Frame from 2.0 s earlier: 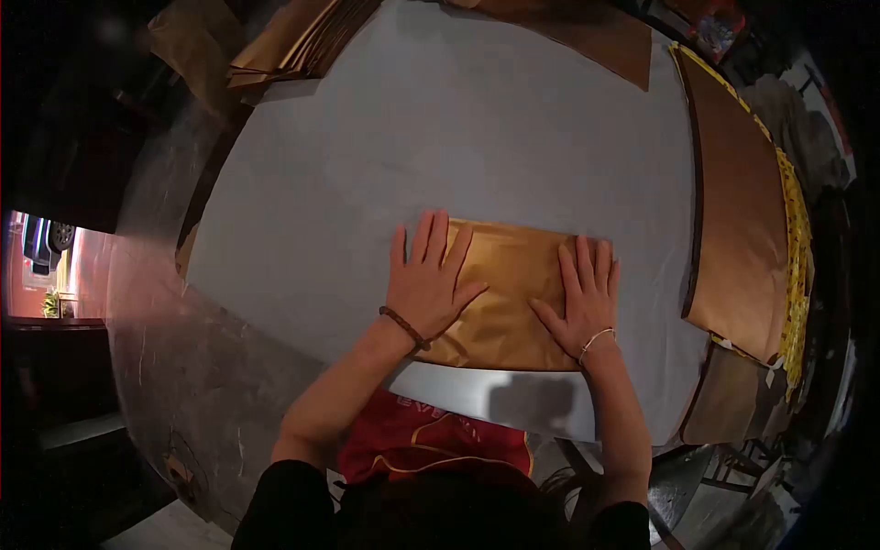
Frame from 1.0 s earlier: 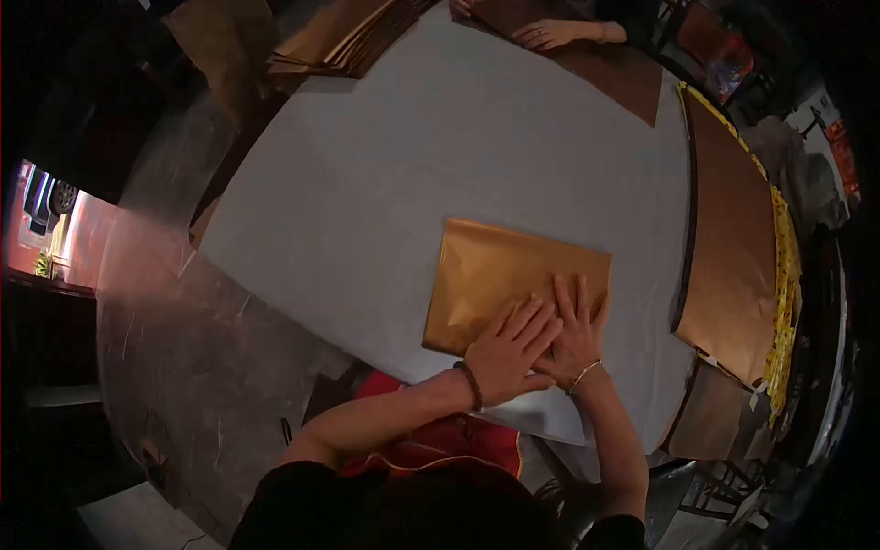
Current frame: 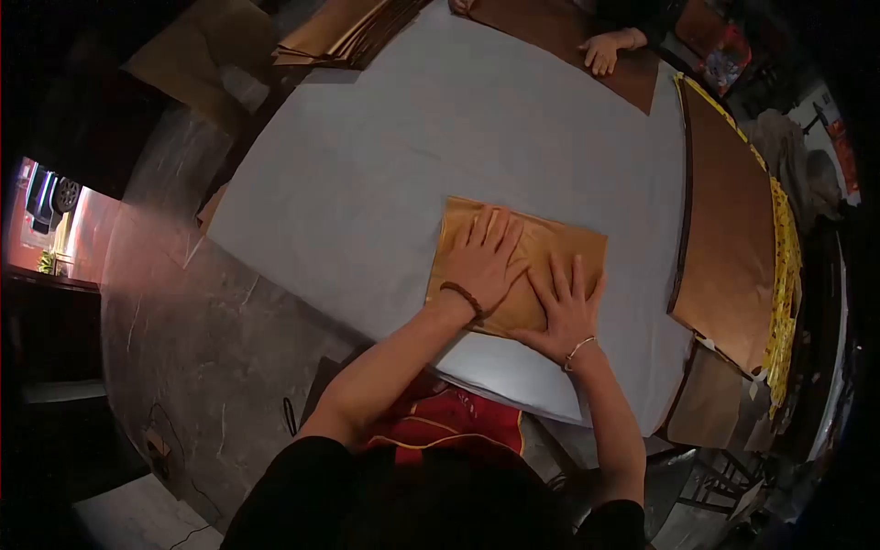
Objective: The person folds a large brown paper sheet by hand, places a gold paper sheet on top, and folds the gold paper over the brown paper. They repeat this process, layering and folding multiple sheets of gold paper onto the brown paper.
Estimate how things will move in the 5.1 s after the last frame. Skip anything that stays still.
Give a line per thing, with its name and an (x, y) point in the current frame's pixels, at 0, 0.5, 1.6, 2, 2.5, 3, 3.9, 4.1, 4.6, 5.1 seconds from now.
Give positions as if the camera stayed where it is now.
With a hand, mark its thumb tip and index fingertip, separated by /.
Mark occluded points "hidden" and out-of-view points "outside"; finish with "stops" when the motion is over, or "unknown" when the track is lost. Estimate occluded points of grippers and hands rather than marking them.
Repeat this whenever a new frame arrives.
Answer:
small folded gold paper: (518, 272) (522, 267) (525, 280) (516, 280) (518, 278) (516, 279) (528, 282) (528, 283) (517, 286) (321, 48)
left hand: (525, 260)/(516, 220) (521, 263)/(512, 212) (524, 264)/(513, 214) (512, 351)/(504, 294) (528, 308)/(512, 261) unknown
right hand: (510, 336)/(532, 273) (527, 264)/(545, 225) (530, 327)/(542, 280) (526, 337)/(542, 281) (524, 337)/(543, 281) (569, 309)/(596, 263) (600, 289)/(598, 293) (600, 304)/(595, 305) (616, 299)/(617, 279) (552, 267)/(571, 241)

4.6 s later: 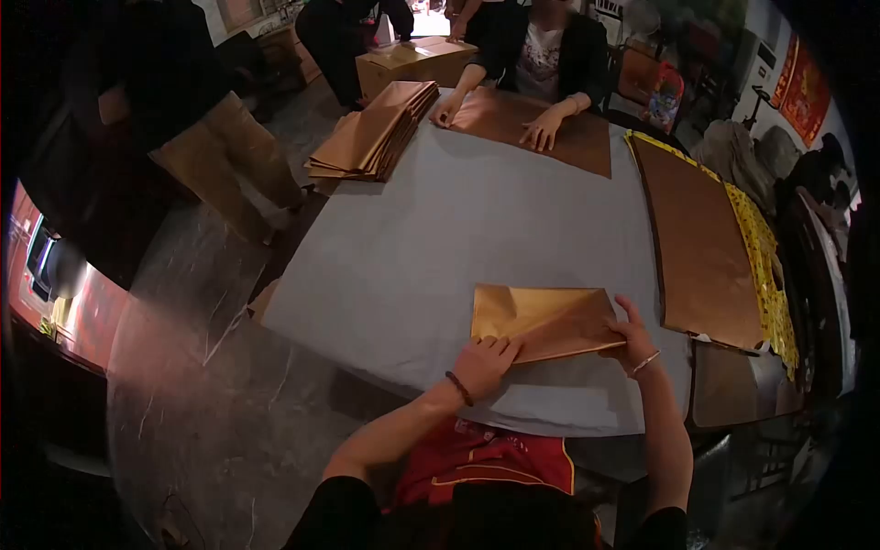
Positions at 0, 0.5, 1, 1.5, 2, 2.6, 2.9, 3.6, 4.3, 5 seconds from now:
small folded gold paper: (545, 323) (380, 176) (356, 140) (354, 137) (343, 136) stops
large gold and brown paper sheet: (698, 245) (698, 245) (698, 245) (698, 245) (698, 245) (694, 262) stops
left hand: (507, 364)/(523, 337) (335, 173)/(341, 169) (352, 139)/(350, 135) (375, 164)/(376, 142) (539, 244)/(546, 228) (668, 287)/(669, 287) (671, 295)/(672, 293) (675, 293)/(668, 293) (673, 298)/(673, 292) (676, 290)/(669, 290)
right hand: (614, 315)/(611, 304) (563, 311)/(572, 290) (553, 321)/(565, 299) (555, 321)/(565, 296) (611, 310)/(607, 301) (675, 325)/(679, 314) (678, 319)/(679, 314) (683, 319)/(692, 317) (688, 309)/(689, 310) (683, 321)/(688, 321)

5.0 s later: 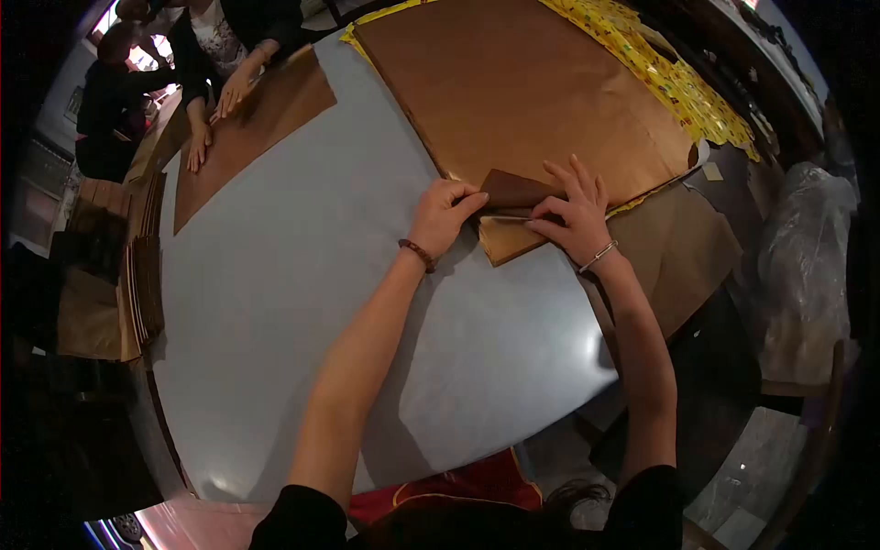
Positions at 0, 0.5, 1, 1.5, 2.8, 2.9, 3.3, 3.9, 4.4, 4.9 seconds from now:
large gold and brown paper sheet: (520, 107) (521, 105) (521, 103) (520, 102) (503, 122) (475, 139) (207, 314) (165, 291) (343, 331) (377, 398)
left hand: (483, 196)/(477, 199) (484, 206)/(482, 196) (484, 208)/(485, 198) (490, 219)/(500, 206) (327, 247)/(318, 216) (281, 261)/(287, 239) (256, 482)/(245, 449) (238, 505)/(224, 470) unknown
right hand: (533, 227)/(543, 220) (531, 205)/(539, 200) (512, 220)/(521, 186) (534, 213)/(531, 197) (444, 272)/(419, 259) (353, 305)/(337, 289) unknown

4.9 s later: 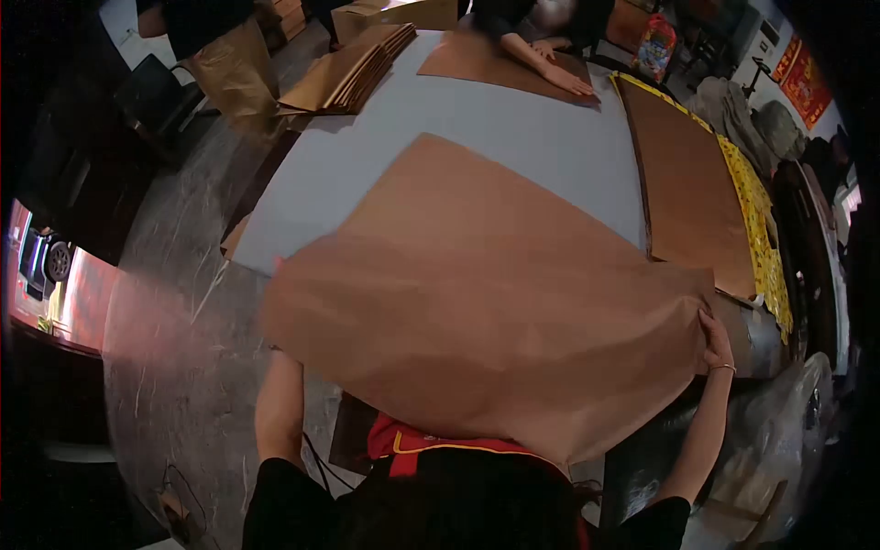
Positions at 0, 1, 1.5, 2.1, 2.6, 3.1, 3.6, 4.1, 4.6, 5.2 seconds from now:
large gold and brown paper sheet: (481, 302) (476, 255) (514, 267) (506, 262) (507, 256) (516, 255) (515, 255) stops
left hand: (277, 260)/(318, 247) (339, 124)/(353, 106) (451, 155)/(451, 133) (463, 218)/(460, 189) (453, 192)/(448, 164) (577, 244)/(590, 226) (557, 398)/(588, 382) (389, 175)/(381, 161) (376, 152)/(386, 158) (375, 265)/(400, 253)
right hand: (704, 307)/(697, 296) (699, 353)/(696, 337) (633, 404)/(635, 390) (590, 417)/(588, 403) (574, 416)/(565, 399) (569, 419)/(562, 408) (577, 415)/(566, 397) (574, 433)/(562, 410) (573, 427)/(563, 408) (571, 430)/(557, 412)

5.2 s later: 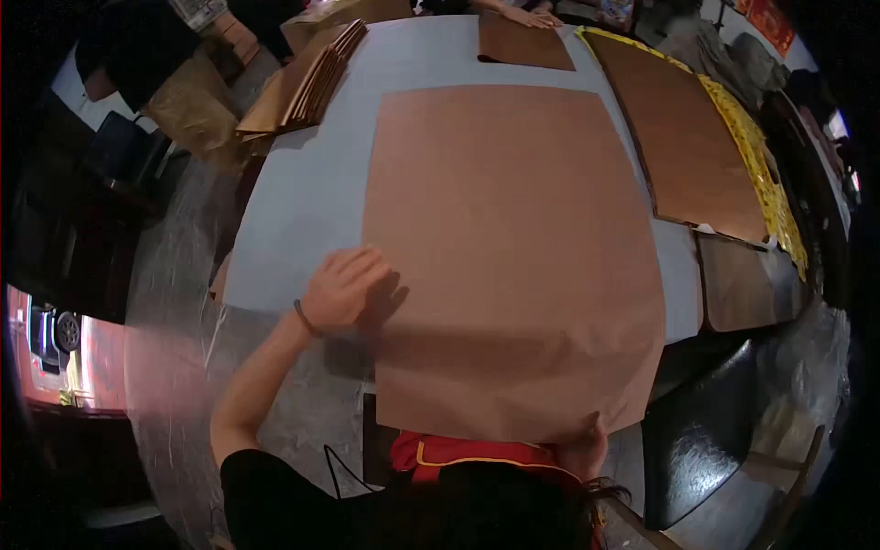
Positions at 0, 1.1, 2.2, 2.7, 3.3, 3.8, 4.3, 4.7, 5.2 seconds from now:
large gold and brown paper sheet: (512, 250) (482, 276) (515, 328) (498, 222) (488, 213) (478, 222) (484, 221) (499, 177) (492, 180)
left hand: (360, 283)/(384, 265) (385, 363)/(401, 364) (329, 354)/(352, 350) (314, 257)/(333, 261) (347, 221)/(352, 222) (337, 226)/(345, 222) (310, 276)/(323, 251) (342, 192)/(344, 172) (356, 198)/(345, 167)
right hand: (602, 416)/(584, 399) (612, 418)/(603, 403) (683, 436)/(703, 392) (726, 247)/(701, 247) (643, 236)/(631, 230) (619, 270)/(611, 263) (656, 281)/(647, 267) (649, 193)/(648, 173) (619, 185)/(622, 173)

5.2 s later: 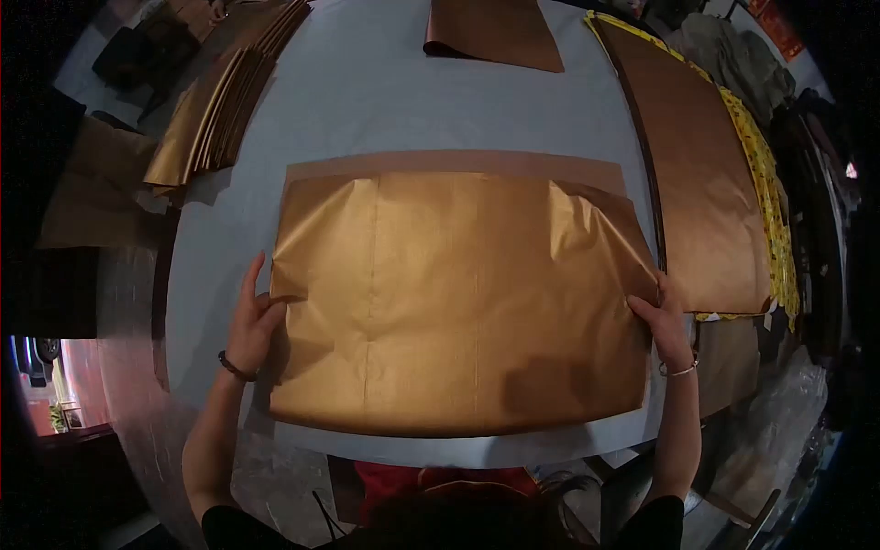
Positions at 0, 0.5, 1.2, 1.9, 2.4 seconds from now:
large gold and brown paper sheet: (461, 296) (452, 275) (483, 265) (450, 252) (441, 255)
left hand: (280, 308)/(261, 255) (275, 299)/(268, 251) (279, 300)/(289, 271) (278, 297)/(282, 256) (275, 193)/(251, 168)
right hand: (634, 295)/(640, 266) (627, 271)/(626, 243) (636, 185)/(629, 185) (623, 170)/(618, 168) (621, 171)/(616, 169)

